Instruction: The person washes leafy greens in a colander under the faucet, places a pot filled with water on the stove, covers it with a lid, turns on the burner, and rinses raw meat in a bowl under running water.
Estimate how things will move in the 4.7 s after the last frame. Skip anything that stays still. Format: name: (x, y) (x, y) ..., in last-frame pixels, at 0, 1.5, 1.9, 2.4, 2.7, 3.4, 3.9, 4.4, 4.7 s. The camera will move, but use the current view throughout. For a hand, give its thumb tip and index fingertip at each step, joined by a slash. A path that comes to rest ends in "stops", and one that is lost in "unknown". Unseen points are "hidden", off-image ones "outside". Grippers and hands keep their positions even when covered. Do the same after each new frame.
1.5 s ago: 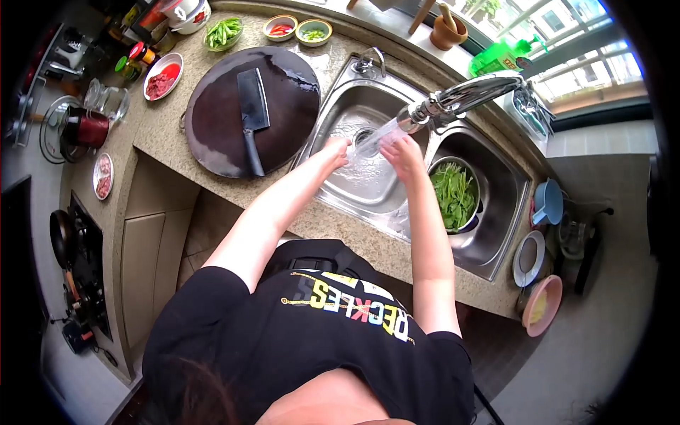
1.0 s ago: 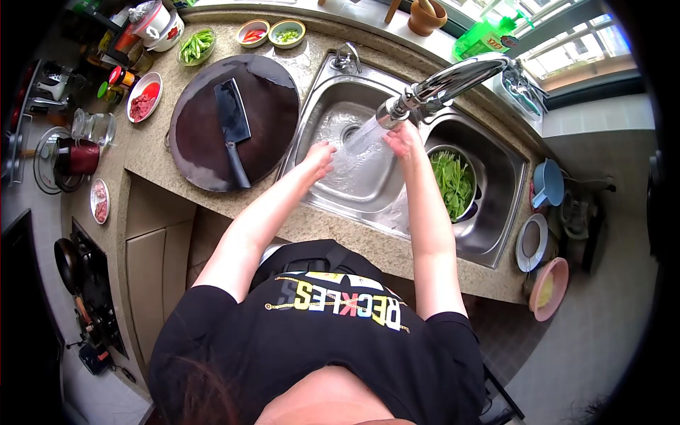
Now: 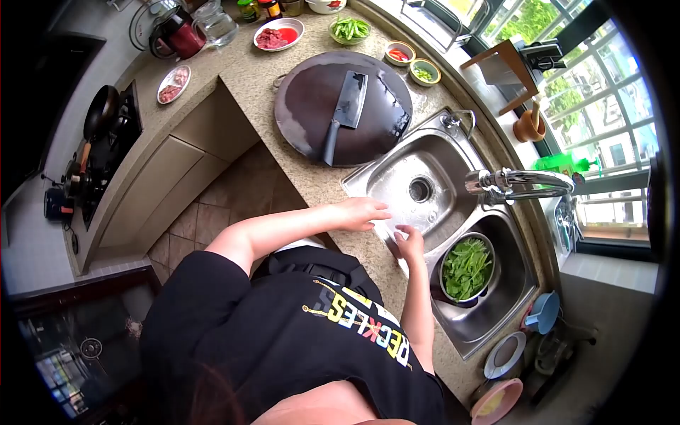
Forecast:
white bowl of raw red meat: (278, 35) (284, 28) (346, 88) (415, 186) (414, 194) (422, 197) (421, 193) (423, 186) (430, 187)
left hand: (372, 222)/(389, 216) (266, 47)/(271, 44) (311, 96)/(320, 94) (385, 183)/(397, 174) (391, 197)/(404, 182) (393, 199)/(403, 182) (394, 197)/(404, 181) (405, 203)/(408, 180) (414, 207)/(425, 180)
right hand: (398, 229)/(400, 223) (393, 214)/(394, 212) (392, 190)/(393, 184) (430, 213)/(434, 203) (430, 217)/(430, 210) (397, 177)/(434, 170) (406, 172)/(431, 167) (428, 177)/(433, 167) (439, 182)/(443, 172)

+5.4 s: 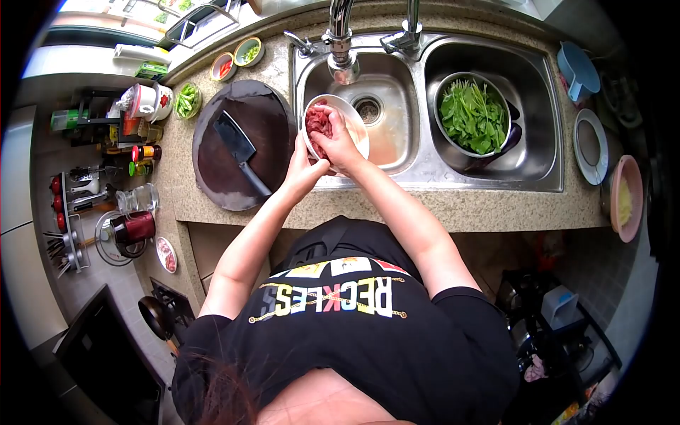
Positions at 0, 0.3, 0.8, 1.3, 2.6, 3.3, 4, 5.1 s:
white bowl of raw red meat: (336, 130) (339, 136) (338, 134) (341, 139) (330, 135) (340, 139) (346, 141) (343, 134)
left hand: (326, 160)/(314, 125) (322, 164)/(317, 135) (319, 159)/(315, 129) (320, 158)/(318, 132) (324, 148)/(320, 123) (316, 168)/(315, 135) (321, 171)/(322, 139) (334, 168)/(325, 136)
right hand: (311, 134)/(316, 111) (309, 140)/(325, 103) (308, 141)/(308, 118) (304, 137)/(307, 132) (315, 120)/(316, 118) (346, 128)/(346, 117) (334, 147)/(346, 145) (333, 153)/(356, 120)

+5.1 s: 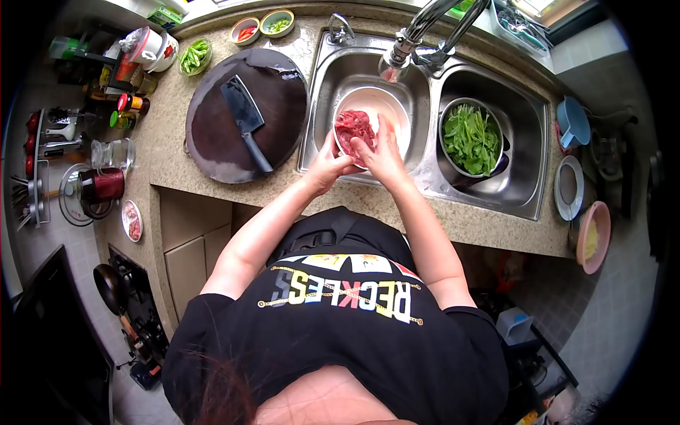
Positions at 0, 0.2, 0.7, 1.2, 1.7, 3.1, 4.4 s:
white bowl of raw red meat: (372, 127) (375, 133) (369, 132) (368, 142) (372, 139) (364, 130) (293, 125)
left hand: (358, 157)/(351, 125) (361, 161)/(354, 129) (347, 156)/(346, 126) (339, 162)/(345, 130) (345, 155)/(349, 125) (372, 133)/(352, 122) (278, 162)/(271, 129)
right hand: (355, 143)/(381, 117) (347, 153)/(364, 115) (355, 156)/(365, 114) (351, 163)/(339, 127) (349, 137)/(354, 110) (370, 116)/(367, 106) (395, 60)/(400, 52)

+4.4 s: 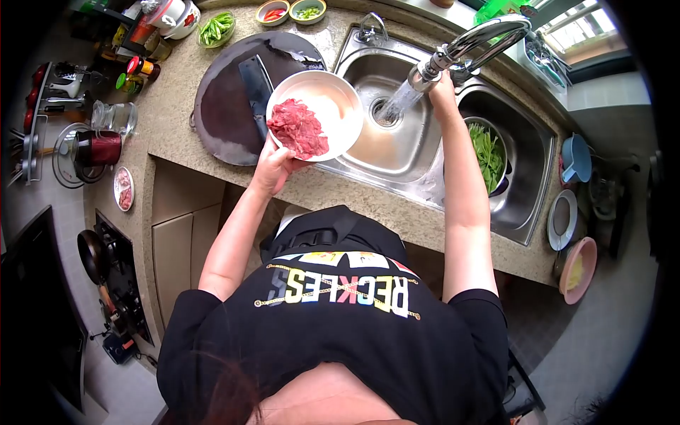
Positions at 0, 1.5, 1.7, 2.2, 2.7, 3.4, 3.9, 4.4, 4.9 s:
white bowl of raw red meat: (314, 116) (305, 120) (308, 120) (314, 122) (323, 130) (321, 132) (329, 131) (325, 133) (351, 134)
left hand: (294, 151)/(290, 116) (287, 153)/(281, 121) (288, 153)/(283, 122) (294, 154)/(289, 122) (303, 156)/(300, 125) (302, 160)/(298, 128) (308, 159)/(306, 126) (307, 158)/(303, 128) (333, 152)/(332, 124)
right hand: (422, 70)/(427, 62) (385, 104)/(382, 110) (385, 84)/(375, 90) (389, 101)/(385, 100) (399, 138)/(397, 138) (393, 107)/(388, 106) (437, 74)/(434, 72) (417, 125)/(421, 121) (375, 120)/(376, 107)

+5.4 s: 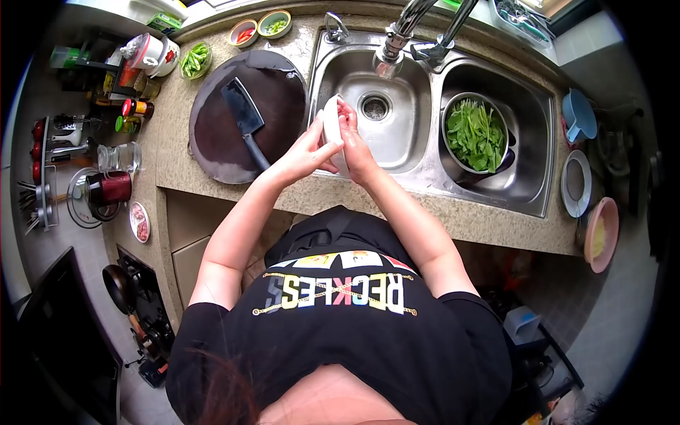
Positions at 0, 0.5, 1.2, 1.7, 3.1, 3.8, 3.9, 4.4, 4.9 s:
white bowl of raw red meat: (336, 135) (361, 130) (357, 131) (359, 133) (336, 131) (328, 141) stops
left hand: (341, 143)/(334, 109) (379, 130)/(358, 92) (386, 131)/(363, 94) (383, 133)/(356, 97) (303, 116)/(318, 117) (294, 129)/(310, 131) (293, 131)/(308, 132) (300, 129)/(312, 130) (300, 128)/(312, 128)
right hand: (344, 114)/(337, 101) (386, 109)/(355, 101) unknown

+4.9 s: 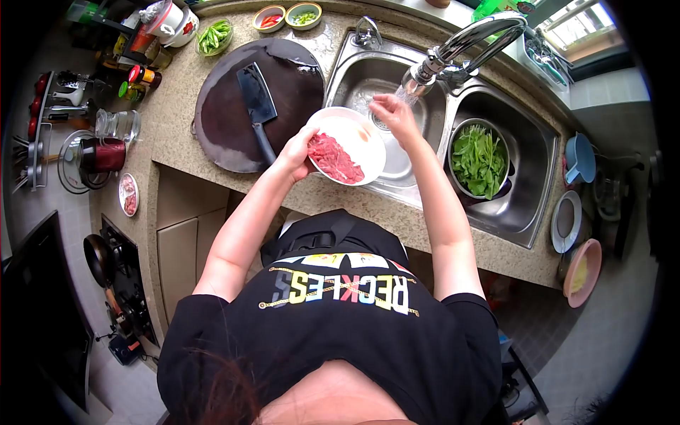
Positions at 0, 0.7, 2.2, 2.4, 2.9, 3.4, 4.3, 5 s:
white bowl of raw red meat: (345, 146) (352, 145) (367, 123) (370, 121) (382, 119) (394, 131) (384, 123) (381, 108)
left hand: (316, 127)/(327, 129) (321, 129)/(334, 134) (346, 101)/(351, 105) (356, 92)/(361, 104) (370, 80)/(378, 104) (378, 91)/(383, 113) (370, 84)/(377, 106) (362, 71)/(367, 91)
right hand: (372, 108)/(378, 98) (398, 94)/(390, 94) (356, 122)/(362, 102) (347, 119)/(359, 93) (355, 115)/(370, 92) (368, 124)/(379, 106) (354, 118)/(363, 100) (352, 105)/(360, 84)

